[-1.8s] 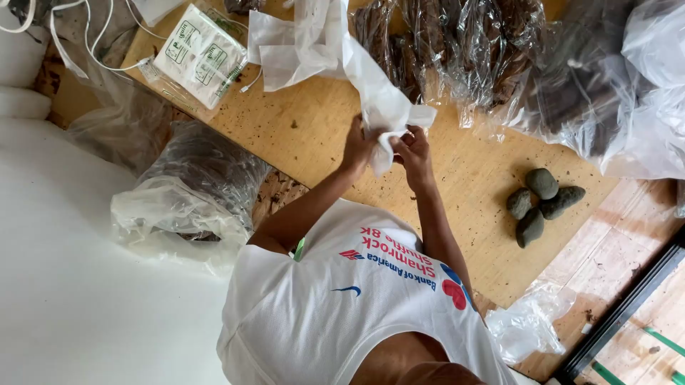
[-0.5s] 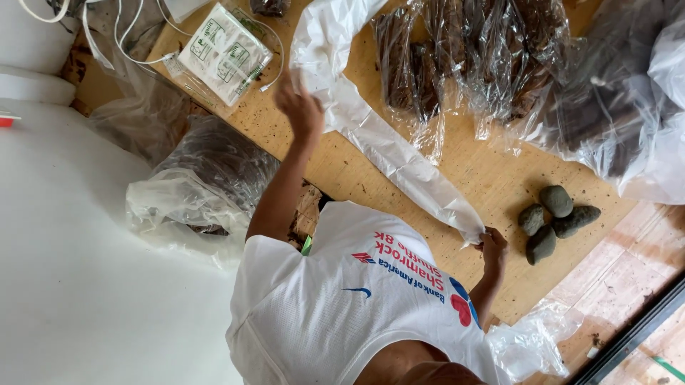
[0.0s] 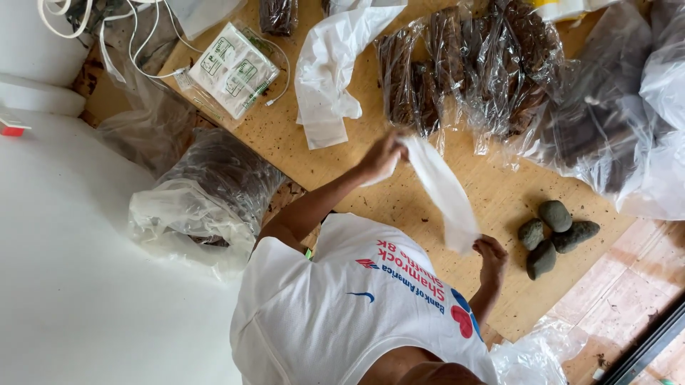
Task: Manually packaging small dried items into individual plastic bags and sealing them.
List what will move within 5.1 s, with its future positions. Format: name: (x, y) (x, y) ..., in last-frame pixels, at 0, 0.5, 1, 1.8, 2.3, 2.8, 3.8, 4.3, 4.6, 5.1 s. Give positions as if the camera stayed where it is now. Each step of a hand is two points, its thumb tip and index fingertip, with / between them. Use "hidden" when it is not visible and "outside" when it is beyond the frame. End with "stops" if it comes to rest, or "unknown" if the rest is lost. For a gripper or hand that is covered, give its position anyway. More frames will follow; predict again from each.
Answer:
translucent white plastic bag: (437, 182) (272, 39) (427, 41) stops
clear packet of brown dried items: (398, 80) (398, 80) (398, 80) (441, 78) (583, 147) (539, 185) (564, 234) (633, 251) (656, 271) outside
left hand: (409, 146)/(413, 136) (268, 45)/(276, 44) (366, 102)/(369, 79) (378, 108)/(394, 104) (449, 160)/(451, 154) (466, 184)/(467, 188) (433, 233)/(438, 223) (447, 242)/(442, 228) (444, 240)/(427, 235) (449, 227)/(434, 220)
right hand: (479, 241)/(480, 236) (469, 227)/(468, 221) (475, 224)/(474, 221) (462, 228)/(461, 225) (450, 194)/(481, 165) (423, 211)/(456, 184) (453, 226)/(451, 223) (462, 217)/(460, 216) (459, 218)/(457, 216) (466, 221)/(465, 217)

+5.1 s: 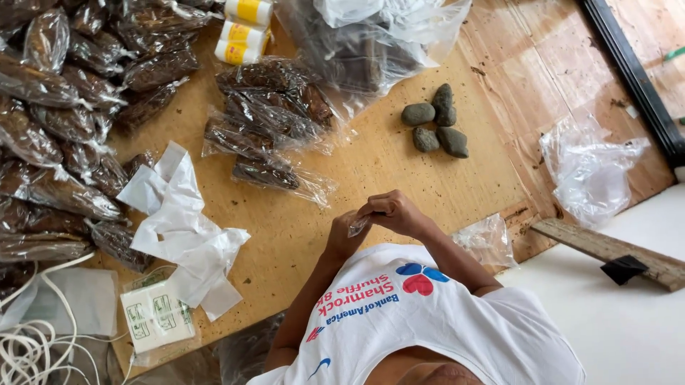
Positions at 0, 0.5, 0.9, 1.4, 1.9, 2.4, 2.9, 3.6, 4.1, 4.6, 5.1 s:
clear packet of brown dried items: (358, 226) (344, 231) (324, 257) (322, 268) (337, 236) (323, 195) (355, 157) (328, 173) (343, 239) (340, 233) (350, 240)
left hand: (374, 220)/(362, 230) (355, 218)/(347, 238) (342, 239)/(345, 239) (363, 250)/(347, 263) (347, 231)/(347, 227) (320, 209)/(321, 200) (303, 185)/(307, 182) (309, 206)/(306, 201) (311, 225)/(310, 227) (312, 221)/(311, 220) (321, 227)/(320, 224)
right hand: (364, 216)/(359, 218) (389, 221)/(383, 215) (367, 243)/(332, 225) (361, 245)/(361, 239) (364, 223)/(361, 222) (347, 201)/(347, 198) (333, 183)/(330, 182) (319, 212)/(310, 207) (322, 229)/(317, 229) (323, 218)/(318, 214) (330, 230)/(332, 224)

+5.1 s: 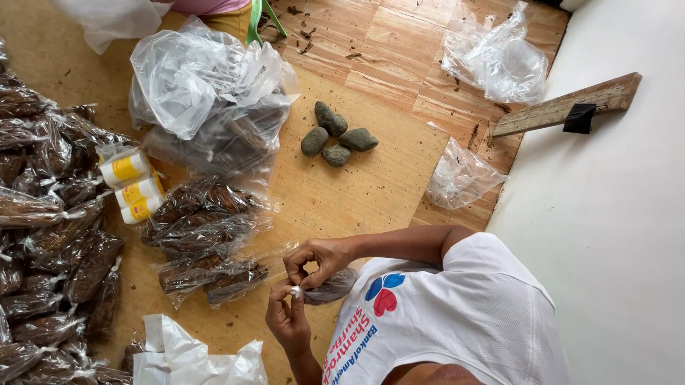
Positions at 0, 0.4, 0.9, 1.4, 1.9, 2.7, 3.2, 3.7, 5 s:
clear packet of brown dried items: (330, 286) (324, 294) (325, 294) (324, 295) (328, 296) (334, 292) (297, 281) (315, 275) (346, 235)
left hand: (300, 290)/(298, 289) (288, 291)/(284, 287) (298, 281)/(293, 282) (305, 288)/(300, 289) (308, 287)/(302, 292) (312, 279)/(305, 275) (271, 285)/(267, 286) (262, 262)/(260, 272) (325, 253)/(323, 251)
right hand: (306, 289)/(305, 284) (298, 289)/(297, 283) (306, 274)/(300, 274) (310, 282)/(305, 283) (310, 286)/(302, 283) (308, 273)/(308, 271) (321, 307)/(280, 259) (338, 287)/(311, 260) (338, 192)/(344, 198)

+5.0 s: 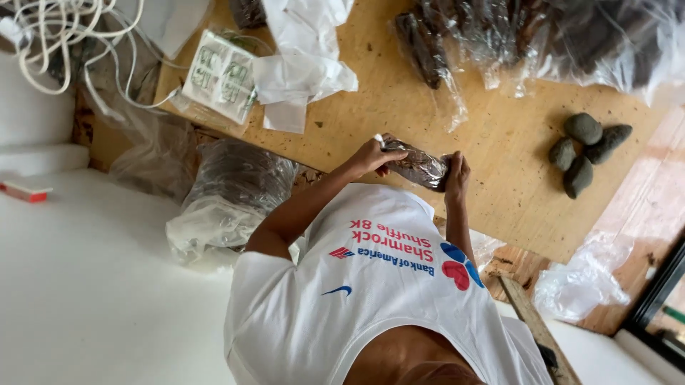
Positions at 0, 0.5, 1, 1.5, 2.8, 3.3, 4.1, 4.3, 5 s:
translucent white plastic bag: (298, 53) (298, 53) (290, 42) (431, 95) (466, 95) (475, 117) (474, 126) (479, 133) (450, 100)
left hand: (406, 152)/(399, 144) outside (285, 13)/(283, 15) (393, 106)/(401, 86) (332, 64)/(327, 56) (399, 79)/(389, 54) (413, 102)/(412, 102) (420, 117)/(417, 116) (396, 75)/(374, 50)
right hand: (460, 149)/(449, 153) (467, 152)/(453, 161) (458, 149)/(456, 151) (448, 90)/(446, 82) (574, 122)/(584, 126) (410, 109)/(420, 98) (401, 131)/(424, 128) (401, 132)/(422, 132) (468, 93)/(462, 91)

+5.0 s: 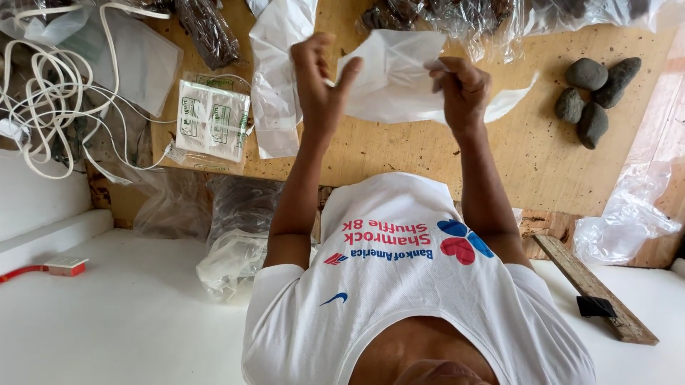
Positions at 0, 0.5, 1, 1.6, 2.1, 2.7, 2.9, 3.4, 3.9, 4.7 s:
translucent white plastic bag: (401, 80) (397, 88) (424, 69) (395, 107) (346, 89) (368, 88) (360, 91) (370, 102) (375, 110) (379, 90)
left hand: (357, 64)/(331, 44) (361, 93)/(353, 64) (301, 59)/(298, 45) (375, 89)/(382, 82) (196, 50)/(200, 55) (224, 47)/(224, 59) (231, 57)/(214, 39) (250, 63)/(251, 65) (267, 94)/(261, 99) (251, 57)/(254, 61)
right hand: (438, 66)/(430, 66) (439, 85)/(430, 87) (558, 46)/(539, 48) (434, 78)/(419, 69) (509, 78)/(509, 74) (523, 70)/(518, 70) (495, 78)/(497, 75) (507, 72)/(494, 85) (483, 125)/(477, 131) (512, 100)/(486, 110)

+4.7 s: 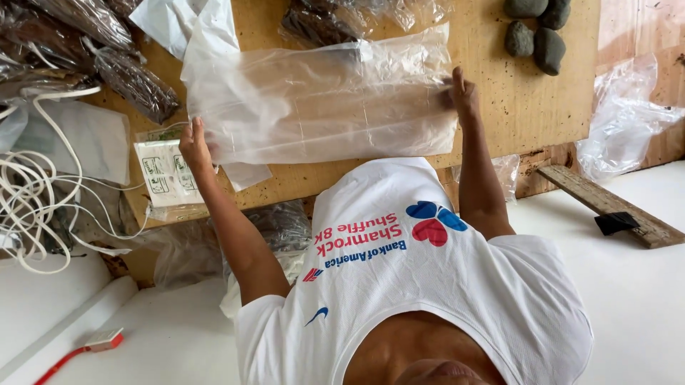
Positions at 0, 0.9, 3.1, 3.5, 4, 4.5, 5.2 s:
translucent white plastic bag: (326, 102) (314, 115) (18, 133) (118, 181) (172, 151) (188, 131) (188, 131)
clear packet of brown dried items: (319, 28) (319, 28) (319, 28) (319, 28) (319, 28) (340, 53) (384, 166)
left hand: (195, 117)/(202, 118) (177, 98)/(183, 97) (4, 262)/outside (216, 163)/(214, 152) (308, 132)/(311, 128) (359, 139)/(354, 137) (395, 152)/(387, 135)
right hand: (460, 65)/(441, 80) (495, 36)/(483, 22) (459, 81)/(459, 82) (460, 78)/(461, 79) (453, 83)/(454, 86) (382, 93)/(396, 71) (380, 150)/(378, 151)

